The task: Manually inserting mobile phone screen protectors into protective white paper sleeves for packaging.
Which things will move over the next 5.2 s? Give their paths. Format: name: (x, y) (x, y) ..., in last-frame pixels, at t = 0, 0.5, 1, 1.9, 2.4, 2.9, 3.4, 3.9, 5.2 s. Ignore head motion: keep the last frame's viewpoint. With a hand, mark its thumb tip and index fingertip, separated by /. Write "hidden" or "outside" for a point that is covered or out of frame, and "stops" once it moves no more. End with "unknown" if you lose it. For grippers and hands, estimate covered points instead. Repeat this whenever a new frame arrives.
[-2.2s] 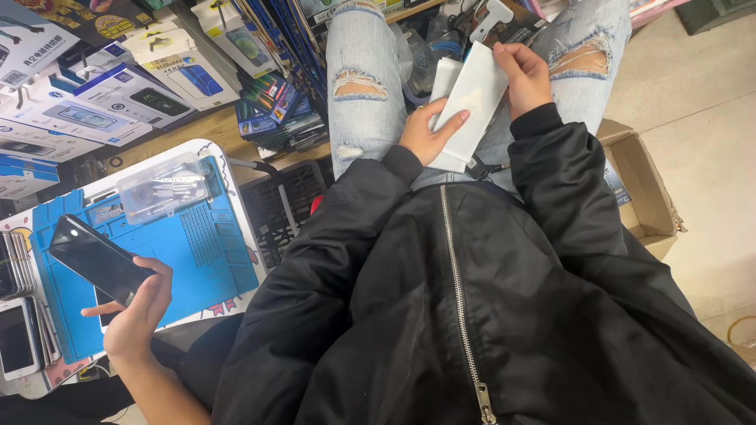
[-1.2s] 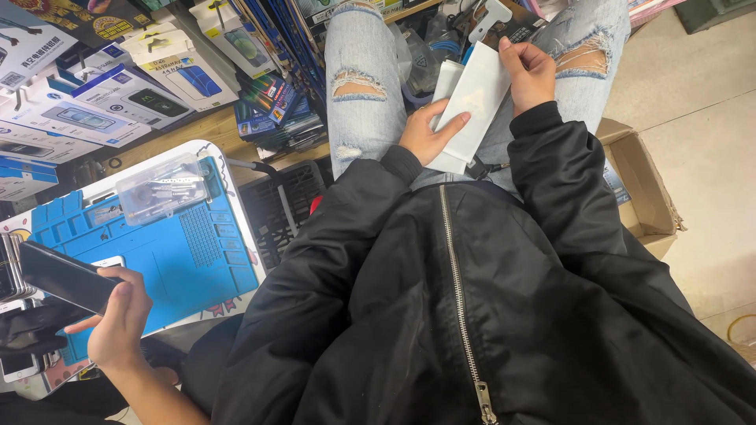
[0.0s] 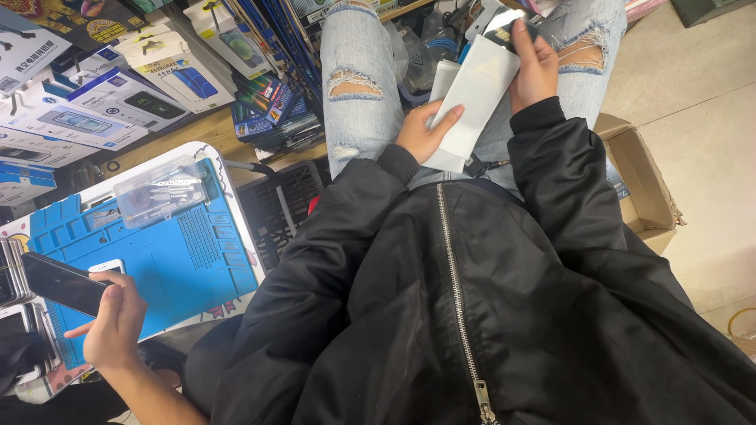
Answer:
black screen protector with gold logo: (502, 28) (516, 29) (504, 45) (482, 55) (451, 46) (445, 39) (466, 50) (473, 55) (483, 66)
white paper sleeve: (475, 96) (469, 94) (455, 93) (453, 113) (442, 104) (438, 101) (448, 109) (451, 111) (456, 122)
stack of white paper sleeves: (439, 104) (436, 98) (431, 97) (430, 99) (411, 89) (406, 87) (420, 95) (425, 95) (432, 104)
left hand: (460, 109)/(466, 105) (452, 102)/(459, 101) (448, 97)/(456, 98) (453, 102)/(458, 100) (435, 89)/(441, 84) (431, 87)/(436, 84) (443, 95)/(448, 91) (448, 98)/(454, 93) (455, 104)/(462, 102)
right hand: (519, 25)/(508, 29) (533, 20)/(538, 50) (530, 23)/(526, 44) (495, 37)/(526, 2) (471, 58)/(457, 31) (464, 71)/(439, 94) (510, 29)/(468, 48) (506, 33)/(494, 7) (515, 30)/(516, 7)

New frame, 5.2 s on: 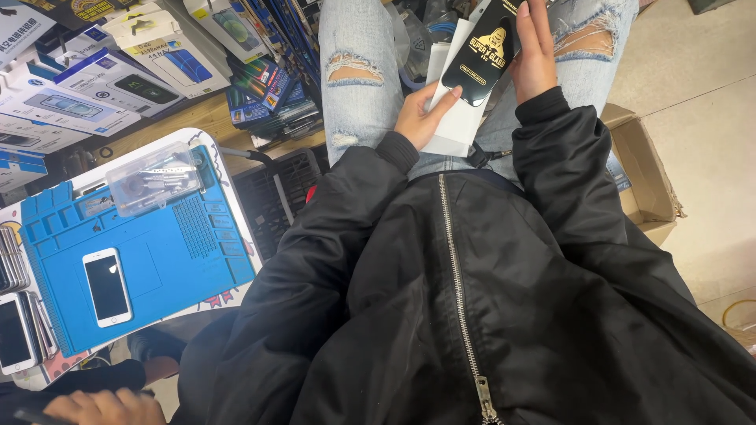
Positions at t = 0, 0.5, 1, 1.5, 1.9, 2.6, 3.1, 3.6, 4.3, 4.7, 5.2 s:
black screen protector with gold logo: (489, 50) (469, 36) (478, 42) (480, 45) (457, 31) (480, 39) (467, 28) (465, 28) (464, 29) (454, 24) (455, 24)
white paper sleeve: (459, 109) (452, 101) (457, 103) (457, 104) (445, 95) (455, 100) (449, 93) (448, 92) (447, 92) (441, 90) (440, 90)
stack of white paper sleeves: (435, 90) (421, 78) (428, 83) (430, 83) (410, 75) (426, 78) (415, 72) (414, 75) (413, 74) (405, 70) (406, 71)
left hand: (459, 90)/(466, 88) (448, 80)/(454, 76) (453, 84)/(460, 81) (455, 86)/(463, 82) (438, 74)/(443, 67) (451, 84)/(456, 76) (443, 76)/(448, 70) (442, 75)/(447, 71) (440, 75)/(445, 68) (432, 70)/(437, 63) (434, 72)/(440, 67)
right hand: (523, 12)/outside (463, 60)/(442, 45) (489, 30)/(460, 25) (501, 19)/outside (459, 64)/(436, 57) (517, 10)/outside (478, 34)/outside (472, 49)/(448, 50) (488, 29)/outside (468, 52)/(446, 44) (474, 49)/(446, 77)

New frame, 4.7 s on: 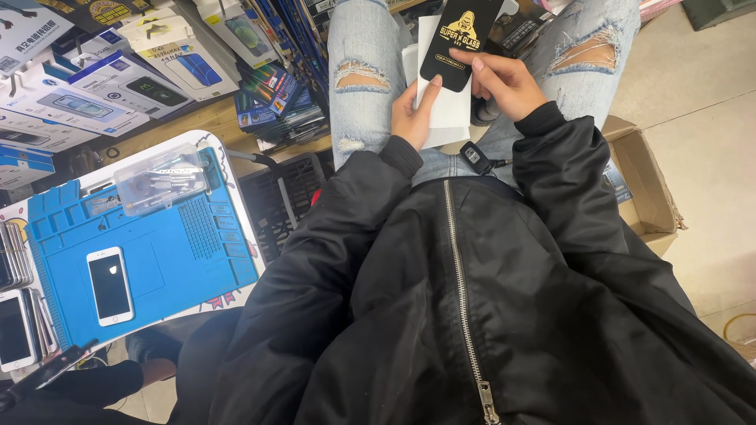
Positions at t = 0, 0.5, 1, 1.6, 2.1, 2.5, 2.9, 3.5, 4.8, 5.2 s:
black screen protector with gold logo: (461, 35) (462, 35) (489, 50) (481, 46) (478, 45) (489, 51) (494, 56) (471, 42) (482, 45) (481, 44)
white paper sleeve: (446, 98) (446, 98) (460, 108) (456, 106) (454, 105) (459, 108) (462, 111) (451, 101) stops
stack of white paper sleeves: (412, 78) (413, 79) (433, 86) (426, 85) (423, 83) (430, 84) (435, 87) (418, 81) stops
left hand: (439, 79)/(443, 72) (440, 80)/(446, 77) (457, 92)/(463, 98) (452, 89)/(458, 84) (449, 88)/(456, 87) (455, 91)/(462, 87) (459, 95)/(468, 91) (445, 83)/(452, 83) stops
right hand: (475, 62)/(453, 54) (480, 59)/(452, 86) (543, 16)/outside (495, 43)/(467, 25) (469, 72)/(441, 80) (509, 32)/(466, 47) (538, 20)/outside (475, 62)/(456, 41) (470, 65)/(460, 30) (462, 77)/(440, 82)

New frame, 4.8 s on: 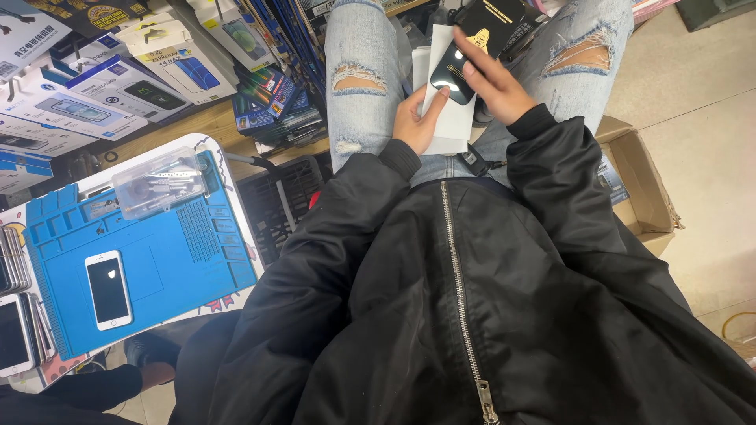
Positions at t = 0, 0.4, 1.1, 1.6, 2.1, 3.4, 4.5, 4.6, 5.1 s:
black screen protector with gold logo: (477, 47) (476, 46) (480, 48) (465, 64) (517, 20) (485, 50) (455, 65) hidden hidden
white paper sleeve: (452, 106) (452, 106) (455, 105) (455, 120) (457, 122) (458, 128) (452, 123) (451, 121) (459, 95)
stack of white paper sleeves: (421, 83) (420, 83) (423, 84) (425, 82) (435, 73) (438, 76) (426, 75) stops
left hand: (448, 89)/(453, 82) (445, 89)/(452, 83) (450, 91)/(455, 81) (437, 80)/(450, 84) (453, 95)/(457, 89) (457, 96)/(465, 98) (446, 87)/(454, 88) (442, 87)/(451, 84) (438, 86)/(444, 93)
right hand: (466, 67)/(455, 32) (458, 79)/(437, 83) (481, 53)/(486, 32) (468, 69)/(465, 49) (523, 27)/(527, 14) (500, 41)/(527, 1) (475, 61)/(477, 64) (464, 73)/(468, 74) (468, 79)/(461, 64)

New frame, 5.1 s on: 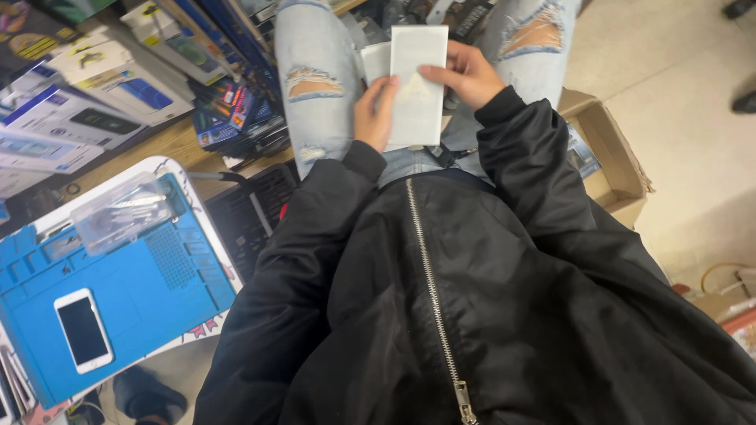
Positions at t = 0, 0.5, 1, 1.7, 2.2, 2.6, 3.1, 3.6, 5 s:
white paper sleeve: (417, 86) (611, 78) (562, 204) (562, 201) hidden hidden hidden hidden hidden
stack of white paper sleeves: (377, 71) (397, 95) (401, 93) (402, 95) (407, 96) (396, 93) (392, 91) (395, 93) (390, 90)
left hand: (394, 80)/(402, 85) (394, 82)/(408, 91) (398, 82)/(409, 92) (396, 91)/(411, 90) (413, 94)/(409, 84) (417, 96)/(408, 75) (415, 86)/(414, 76) (421, 93)/(418, 84) (399, 87)/(405, 78)
right hand: (422, 70)/(415, 55) (640, 44)/(634, 45) (567, 208)/(581, 209) (578, 199)/(574, 193) (590, 3)/(591, 4) (442, 40)/(438, 47) (446, 30)/(445, 33) (439, 42)/(438, 53) (535, 1)/outside

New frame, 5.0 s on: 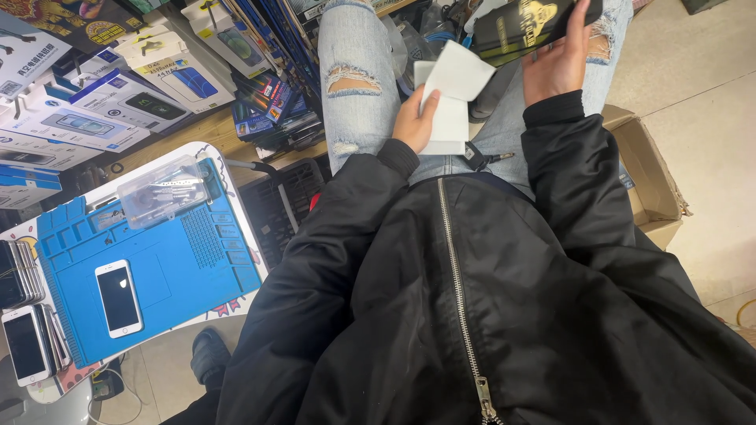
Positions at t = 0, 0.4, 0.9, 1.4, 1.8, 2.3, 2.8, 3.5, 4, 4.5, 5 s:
stack of white paper sleeves: (425, 94) (430, 94) (431, 95) (413, 83) (405, 81) (411, 81) (422, 86) (413, 82) (427, 90) (429, 92) (419, 85)
white paper sleeve: (452, 90) (454, 104) (453, 111) (442, 102) (436, 103) (442, 102) (448, 107) (442, 106) (450, 111) (453, 113) (447, 108)
black screen protector with gold logo: (534, 24) (490, 52) (484, 53) (459, 44) (449, 38) (458, 41) (471, 47) (459, 43) (479, 52) (480, 55) (467, 48)
left hand: (435, 92)/(441, 84) (438, 89)/(451, 88) (445, 90)/(455, 85) (431, 82)/(439, 82) (422, 81)/(431, 73) (428, 82)/(437, 77) (438, 85)/(446, 85) (430, 83)/(438, 75) (441, 87)/(452, 80) (445, 90)/(455, 85) (436, 84)/(443, 93)
right hand: (582, 13)/(593, 10) (520, 20)/(512, 19) (505, 27)/outside (472, 54)/(463, 23) (449, 93)/(428, 76) (471, 56)/(448, 61) (511, 27)/outside (452, 90)/(428, 77) (504, 29)/(479, 28) (495, 35)/outside (452, 82)/(434, 59)

